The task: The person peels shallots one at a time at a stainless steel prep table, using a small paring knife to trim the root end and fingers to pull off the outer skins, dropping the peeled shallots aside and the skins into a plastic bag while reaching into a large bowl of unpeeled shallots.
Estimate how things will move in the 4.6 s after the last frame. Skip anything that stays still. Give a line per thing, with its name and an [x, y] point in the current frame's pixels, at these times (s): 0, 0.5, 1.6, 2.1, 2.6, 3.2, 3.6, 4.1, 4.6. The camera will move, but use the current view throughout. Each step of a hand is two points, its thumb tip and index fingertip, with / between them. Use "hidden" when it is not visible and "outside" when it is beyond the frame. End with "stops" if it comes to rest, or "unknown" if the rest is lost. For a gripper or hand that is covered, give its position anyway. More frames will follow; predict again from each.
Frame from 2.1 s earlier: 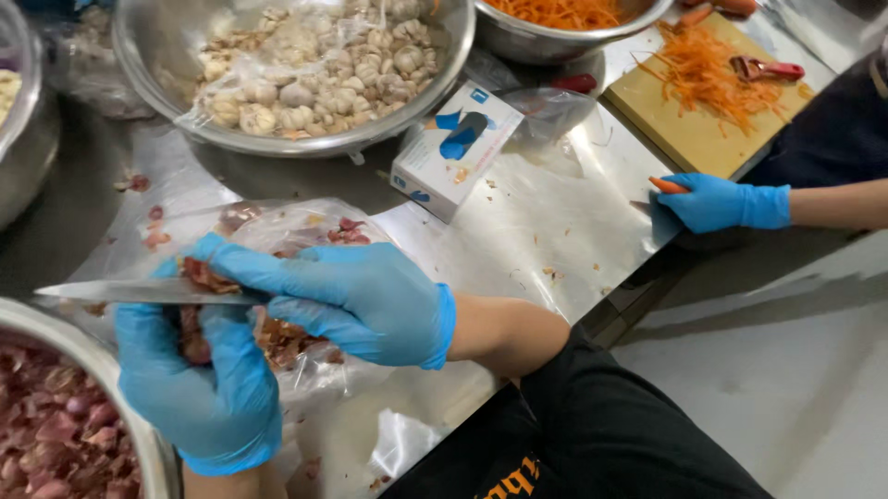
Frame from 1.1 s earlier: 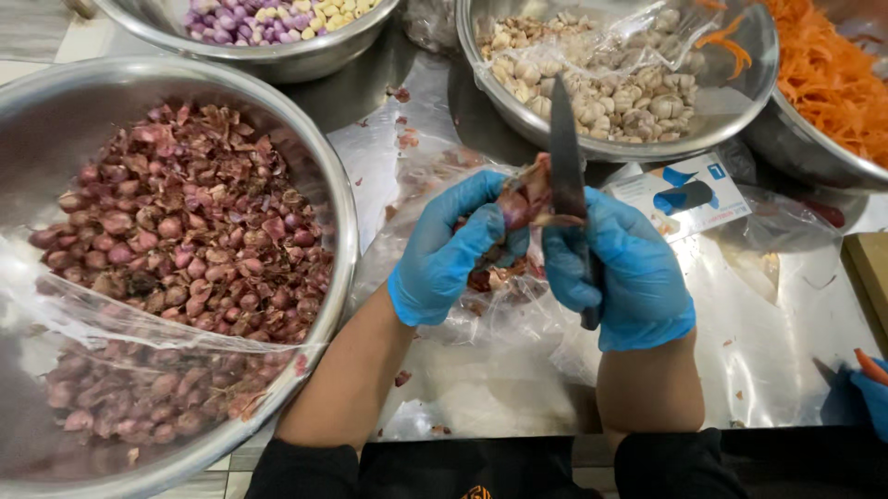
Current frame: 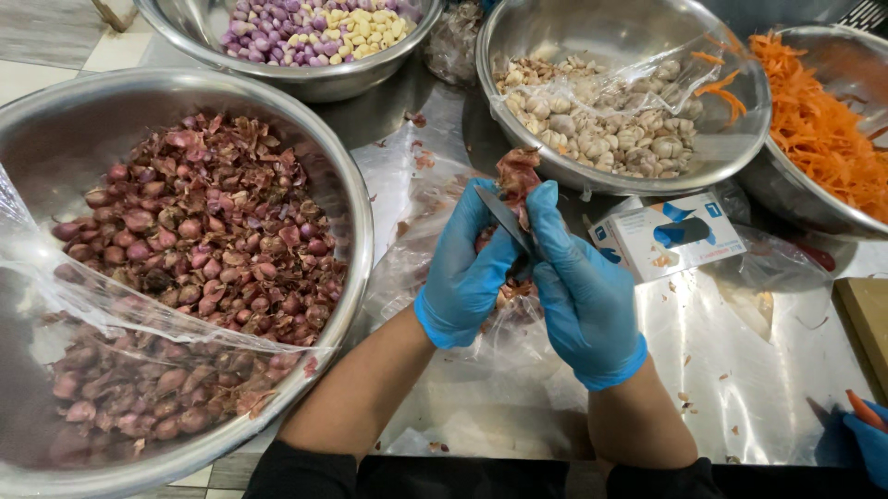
paring knife: [516, 229] [580, 204] [534, 247] [563, 213] [527, 236] [535, 240] [521, 220] [551, 215] [555, 211]
purple shallot: [516, 198] [531, 224] [531, 225] [523, 226] [519, 214] [530, 221] [522, 216] [520, 216] [519, 205]
handful of unpeeled shallots: [487, 240] [488, 252] [490, 261] [480, 246] [483, 248] [489, 245] [483, 239] [470, 230] [479, 238]
left hand: [516, 232]/[516, 190] [523, 241]/[541, 234] [516, 245]/[534, 219] [519, 234]/[534, 212] [522, 244]/[530, 231] [521, 245]/[526, 218] [513, 234]/[516, 214] [502, 219]/[504, 190] [519, 219]/[511, 180]
right hand: [544, 261]/[545, 201] [597, 249]/[593, 184] [563, 273]/[565, 195] [580, 256]/[565, 186] [556, 278]/[549, 213] [568, 277]/[558, 199] [550, 260]/[551, 192] [570, 254]/[542, 208] [570, 245]/[545, 203]

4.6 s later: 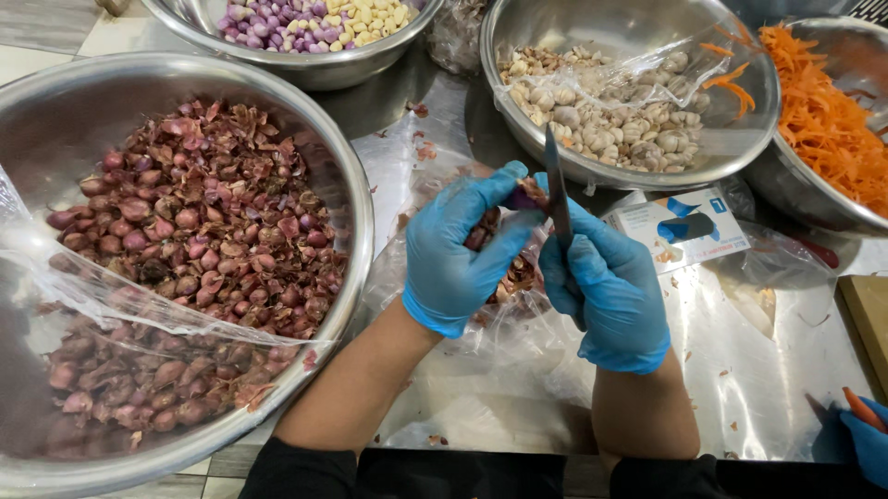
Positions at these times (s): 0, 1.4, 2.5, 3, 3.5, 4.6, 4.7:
paring knife: [559, 205] [570, 218] [553, 212] [580, 203] [565, 218] [598, 243] [601, 239]
purple shallot: [523, 198] [534, 219] [540, 234] [542, 209] [537, 215] [548, 230] [553, 238]
handful of unpeeled shallots: [481, 231] [485, 233] [504, 255] [494, 238] [481, 230] [525, 266] [523, 269]
left hand: [523, 212]/[515, 173] [542, 242]/[536, 191] [548, 250]/[548, 209] [529, 223]/[536, 172] [534, 223]/[543, 205] [539, 215]/[554, 234] [544, 221]/[556, 245]
right hand: [574, 240]/[548, 196] [579, 270]/[570, 199] [574, 252]/[554, 229] [606, 216]/[570, 213] [586, 232]/[559, 232] [558, 230]/[566, 209] [570, 221]/[568, 211]

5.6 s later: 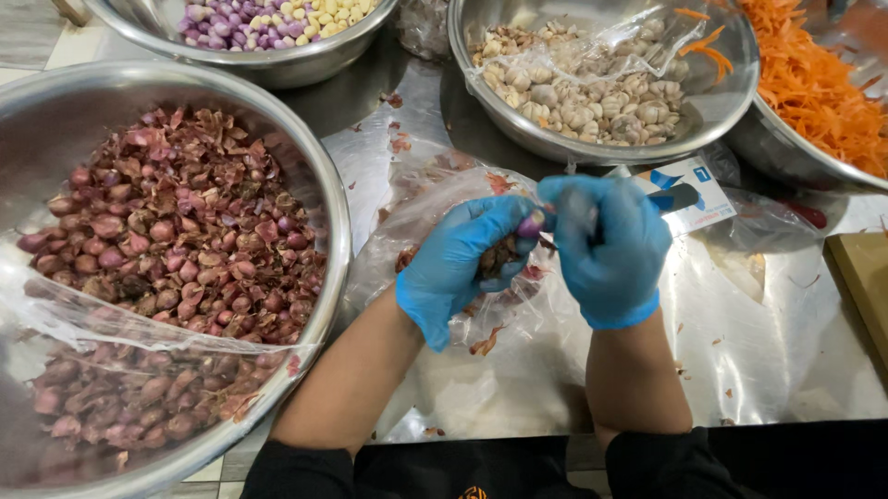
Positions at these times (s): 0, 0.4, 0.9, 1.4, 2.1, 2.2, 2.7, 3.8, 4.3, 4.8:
paring knife: [591, 222] [604, 228] [576, 223] [570, 238] [560, 265] [558, 250] [523, 243] [592, 217] [598, 234] [693, 196]
purple shallot: [530, 225] [527, 210] [543, 204] hidden hidden hidden hidden hidden hidden hidden
brownish shallot: hidden hidden hidden hidden hidden hidden hidden [547, 220] [544, 211] [596, 219]
handful of unpeeled shallots: [499, 255] [493, 246] [507, 238] [482, 171] [503, 216] [502, 221] [498, 255] [507, 229] [498, 219] [499, 241]
left hand: [515, 196]/[537, 228] [513, 197]/[533, 206] [502, 190]/[530, 193] [463, 139]/[481, 142] [469, 156]/[525, 197] [465, 161]/[520, 189] [498, 200]/[524, 205] [532, 226]/[556, 207] [533, 221]/[552, 196] [537, 245]/[550, 252]
right hand: [569, 197]/[567, 192] [575, 210]/[565, 173] [533, 228]/[544, 177] [432, 59]/[448, 52] [515, 280]/[522, 175] [501, 273]/[517, 187] [513, 251]/[511, 204] [546, 243]/[548, 190] [550, 236]/[550, 184] [607, 223]/[583, 193]

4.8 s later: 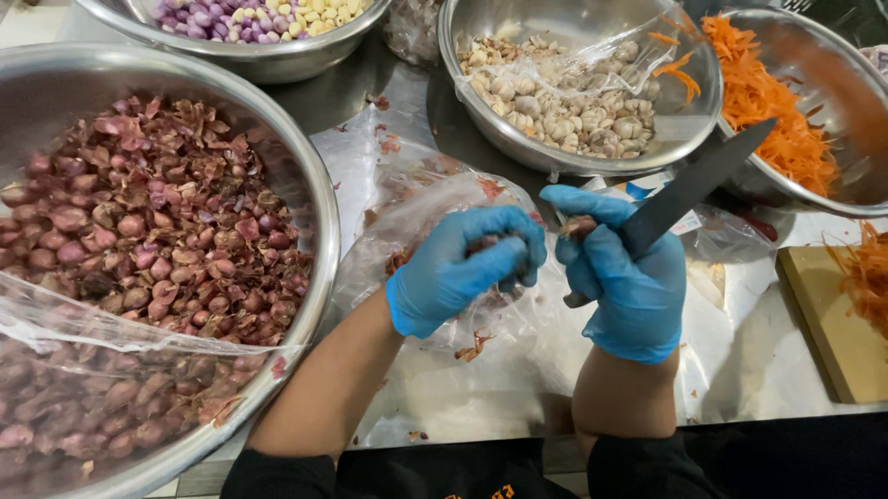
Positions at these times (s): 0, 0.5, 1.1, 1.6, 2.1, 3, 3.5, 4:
paring knife: [669, 208] [607, 199] [527, 232] [524, 228] [545, 241] [541, 199] [546, 200] [579, 201]
brownish shallot: [579, 227] [529, 214] [529, 214] [536, 225] [537, 243] [530, 206] [520, 209] [522, 220]
handful of unpeeled shallots: [486, 245] [490, 233] [473, 227] [484, 238] [493, 252] [491, 232] [490, 244] [480, 241]
left hand: [523, 250]/[535, 257] [524, 227]/[541, 198] [511, 224]/[522, 200] [520, 236]/[532, 216] [527, 259]/[538, 227] [533, 229]/[520, 233] [511, 220]/[523, 191] [519, 235]/[530, 206]
right hand: [589, 231]/[567, 201] [550, 221]/[553, 203] [555, 250]/[552, 188] [547, 255]/[549, 201] [561, 263]/[550, 223] [559, 209]/[549, 196] [573, 204]/[538, 213] [607, 201]/[552, 209]

